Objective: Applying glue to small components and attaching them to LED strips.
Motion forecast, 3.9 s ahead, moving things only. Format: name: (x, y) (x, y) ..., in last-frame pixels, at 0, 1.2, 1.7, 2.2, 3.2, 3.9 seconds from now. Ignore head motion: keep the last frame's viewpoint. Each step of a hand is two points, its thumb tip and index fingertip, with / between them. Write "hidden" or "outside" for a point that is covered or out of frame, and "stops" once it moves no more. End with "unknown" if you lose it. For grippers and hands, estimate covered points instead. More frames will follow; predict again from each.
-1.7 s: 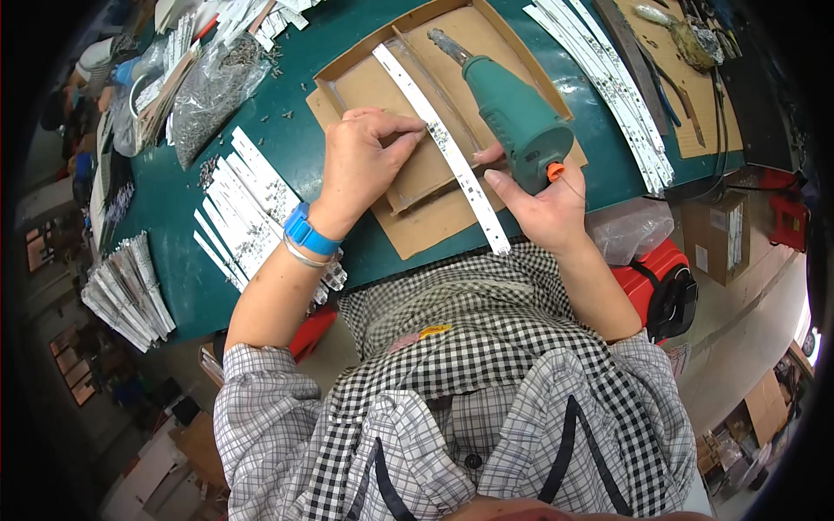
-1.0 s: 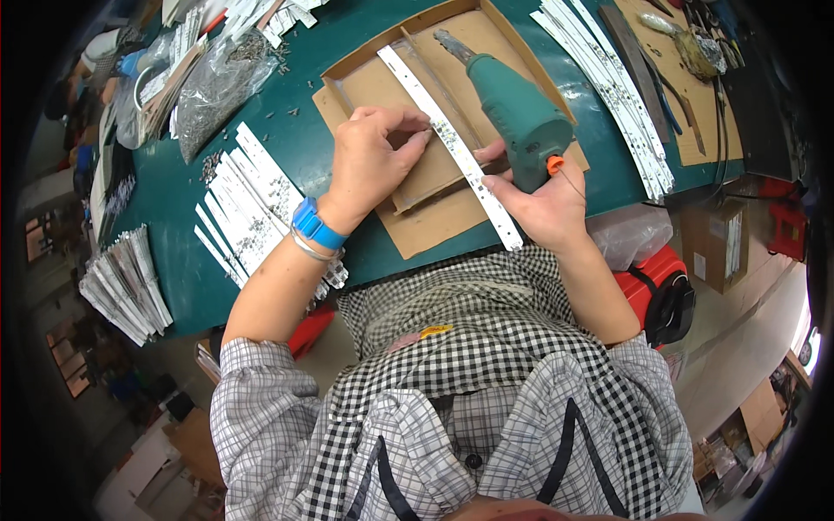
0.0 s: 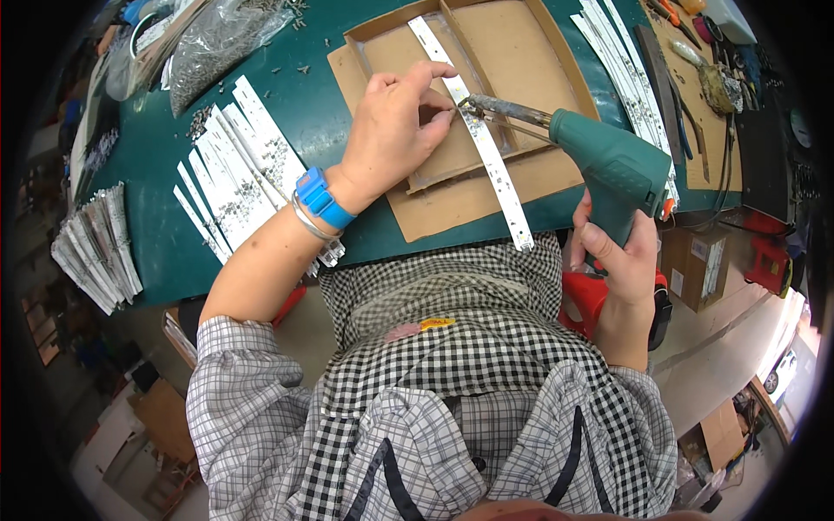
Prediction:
green soldering gun: (609, 162) (677, 165) (747, 246) (691, 165) (742, 234) (604, 202)
white LED strip: (478, 130) (479, 132) (482, 129) (376, 111) hidden hidden
left hand: (443, 113)/(454, 76) (442, 112)/(454, 72) (488, 230)/(532, 209) (444, 281)/(473, 256) (295, 278)/(310, 262) (316, 68)/(304, 61)
right hand: (580, 229)/(581, 188) (650, 224)/(641, 164) (680, 230)/(721, 209) (649, 181)/(688, 176) (658, 196)/(715, 191) (521, 213)/(547, 198)

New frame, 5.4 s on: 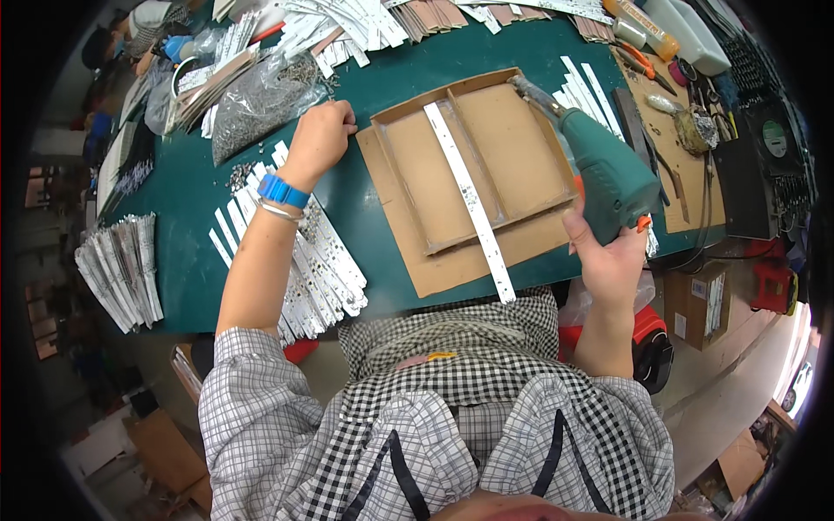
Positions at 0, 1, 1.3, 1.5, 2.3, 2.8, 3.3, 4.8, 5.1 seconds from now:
green soldering gun: (606, 172) (543, 197) (541, 197) (540, 195) (551, 180) (523, 186) stops
small dark component: hidden (499, 238) (501, 244) (502, 241) (460, 186) (462, 189) stops
left hand: (350, 125)/(348, 119) (495, 252)/(488, 239) (494, 254)/(487, 247) (496, 254)/(491, 243) (446, 187)/(453, 179) (447, 192)/(454, 186) stops
right hand: (564, 214)/(579, 205) (510, 245)/(520, 222) (508, 254)/(520, 225) (506, 255)/(520, 220) (517, 222)/(523, 196) (493, 234)/(510, 191) stops

